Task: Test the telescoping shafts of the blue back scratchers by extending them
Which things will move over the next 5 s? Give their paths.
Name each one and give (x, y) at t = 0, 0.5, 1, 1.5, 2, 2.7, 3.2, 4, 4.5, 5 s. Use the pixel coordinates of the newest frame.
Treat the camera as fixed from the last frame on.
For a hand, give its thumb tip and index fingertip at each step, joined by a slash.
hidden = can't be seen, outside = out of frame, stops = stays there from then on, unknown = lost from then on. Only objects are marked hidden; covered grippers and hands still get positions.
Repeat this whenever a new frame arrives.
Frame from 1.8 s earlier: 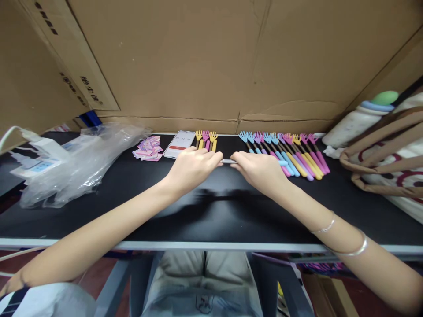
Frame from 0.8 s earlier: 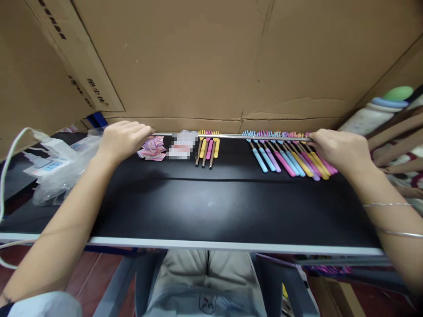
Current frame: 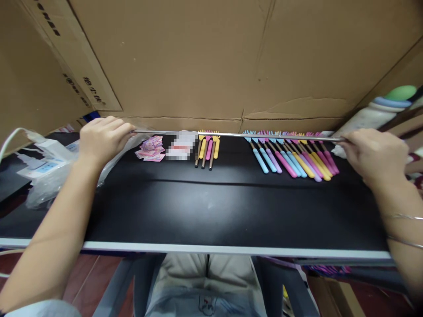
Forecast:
blue telescoping back scratcher: (235, 135) (237, 140) (239, 139) (240, 139) (241, 140) (242, 147) (241, 144) (241, 145) (241, 146) (238, 164)
left hand: (134, 133)/(132, 133) (143, 138)/(142, 135) (144, 138)/(147, 135) (144, 138)/(150, 134) (146, 139)/(150, 136) (150, 143)/(153, 141) (148, 141)/(149, 138) (148, 144)/(141, 143) (147, 144)/(137, 145) (200, 162)/(191, 162)
right hand: (335, 142)/(341, 141) (327, 149)/(328, 146) (330, 146)/(336, 141) (332, 149)/(334, 145) (332, 149)/(334, 145) (328, 153)/(338, 149) (329, 151)/(337, 147) (340, 154)/(345, 153) (339, 151)/(348, 153) (268, 163)/(271, 168)

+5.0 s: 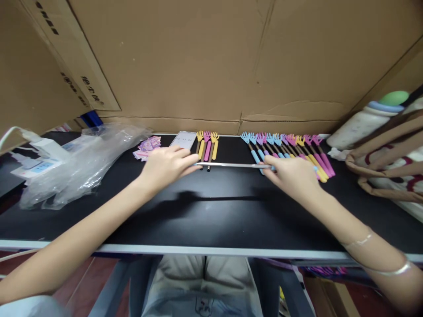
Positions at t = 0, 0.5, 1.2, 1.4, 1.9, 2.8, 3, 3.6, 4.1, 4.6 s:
blue telescoping back scratcher: (235, 166) (235, 171) (234, 152) (233, 151) (235, 154) (237, 150) (237, 150) (238, 149) (236, 150) (241, 165)
left hand: (197, 164)/(188, 163) (224, 172)/(213, 169) (141, 147)/(128, 146) (135, 147)/(125, 147) (141, 148)/(132, 148) (144, 147)/(135, 147) (142, 146)/(133, 146) (142, 145)/(135, 145) (142, 146)/(134, 148) (212, 165)/(201, 166)
right hand: (264, 165)/(267, 169) (240, 171)/(242, 175) (326, 157)/(337, 161) (331, 158)/(339, 160) (332, 158)/(338, 158) (333, 153)/(345, 157) (332, 153)/(345, 158) (333, 151)/(347, 157) (328, 148)/(339, 155) (247, 161)/(253, 165)

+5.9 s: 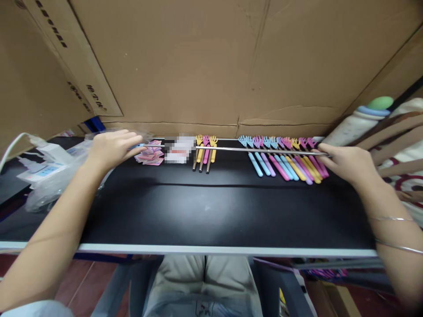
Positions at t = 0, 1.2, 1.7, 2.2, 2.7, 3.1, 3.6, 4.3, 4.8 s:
blue telescoping back scratcher: (235, 150) (243, 157) (237, 172) (239, 157) (233, 147) (234, 150) (239, 153) (236, 150) (235, 150)
left hand: (145, 146)/(134, 145) (162, 156)/(153, 156) (222, 171)/(210, 171) (181, 155)/(171, 155) (136, 142)/(125, 146) (141, 146)/(131, 146) (147, 150)/(141, 149) (144, 147)/(142, 144) (140, 146)/(136, 145)
right hand: (318, 156)/(321, 152) (300, 159)/(306, 159) (233, 169)/(238, 171) (268, 160)/(274, 162) (315, 152)/(324, 154) (315, 152)/(323, 156) (313, 159)/(320, 160) (318, 153)/(327, 155) (330, 149)/(337, 151)

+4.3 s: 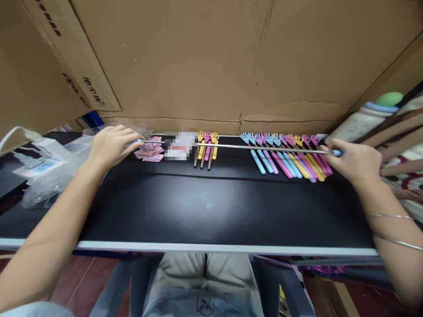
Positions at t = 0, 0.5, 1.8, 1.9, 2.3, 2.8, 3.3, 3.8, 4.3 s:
blue telescoping back scratcher: (238, 147) (237, 147) (238, 153) (238, 156) (236, 159) (233, 164) (232, 159) (230, 164) (232, 171)
left hand: (144, 143)/(141, 140) (140, 142)/(136, 141) (166, 151)/(159, 150) (175, 153)/(170, 153) (200, 157)/(192, 157) (214, 164)/(205, 161) (209, 160)/(205, 155) (208, 163)/(208, 160) (215, 172)/(214, 170)
right hand: (322, 150)/(332, 152) (334, 147)/(342, 148) (303, 151)/(311, 155) (293, 152)/(302, 156) (279, 162)/(278, 163) (249, 166)/(252, 168) (247, 164)/(252, 163) (244, 166)/(245, 163) (238, 174)/(235, 169)

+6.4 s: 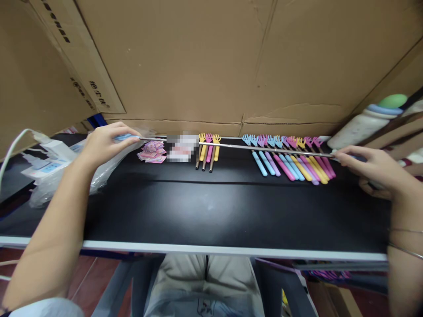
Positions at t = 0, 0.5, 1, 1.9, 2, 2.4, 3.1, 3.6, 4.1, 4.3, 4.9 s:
blue telescoping back scratcher: (241, 147) (241, 145) (243, 145) (231, 174) (229, 174) (231, 173) (242, 166) (266, 134) (254, 151) (253, 153) (247, 158)
left hand: (139, 140)/(138, 138) (136, 137)/(135, 137) (153, 138)/(148, 137) (210, 171)/(203, 170) (211, 171)/(205, 170) (209, 171)/(206, 167) (192, 165)/(192, 158) (191, 171)/(194, 167) stops

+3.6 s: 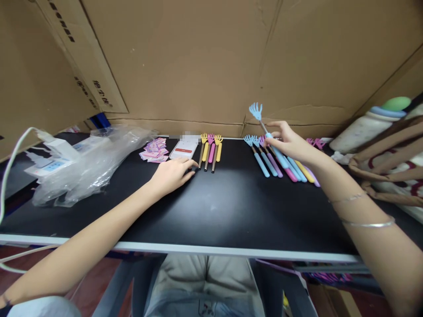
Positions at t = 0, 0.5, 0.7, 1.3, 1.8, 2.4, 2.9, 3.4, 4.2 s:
blue telescoping back scratcher: (268, 136) (256, 152) (255, 154) (250, 159) stops
left hand: (193, 171)/(196, 167) (193, 172)/(196, 166) (193, 171)/(195, 166) (193, 173)/(196, 169) (193, 173)/(196, 169) (193, 173)/(196, 169) (198, 175)/(199, 174) (207, 186)/(211, 187) (338, 240)/(356, 232)
right hand: (264, 140)/(264, 128) (259, 152)/(253, 143) (254, 155)/(250, 147) (248, 158)/(244, 153) (250, 156)/(247, 155) (249, 154)/(246, 152) (229, 174)/(230, 178) (226, 182)/(224, 184) (227, 179)/(224, 179)

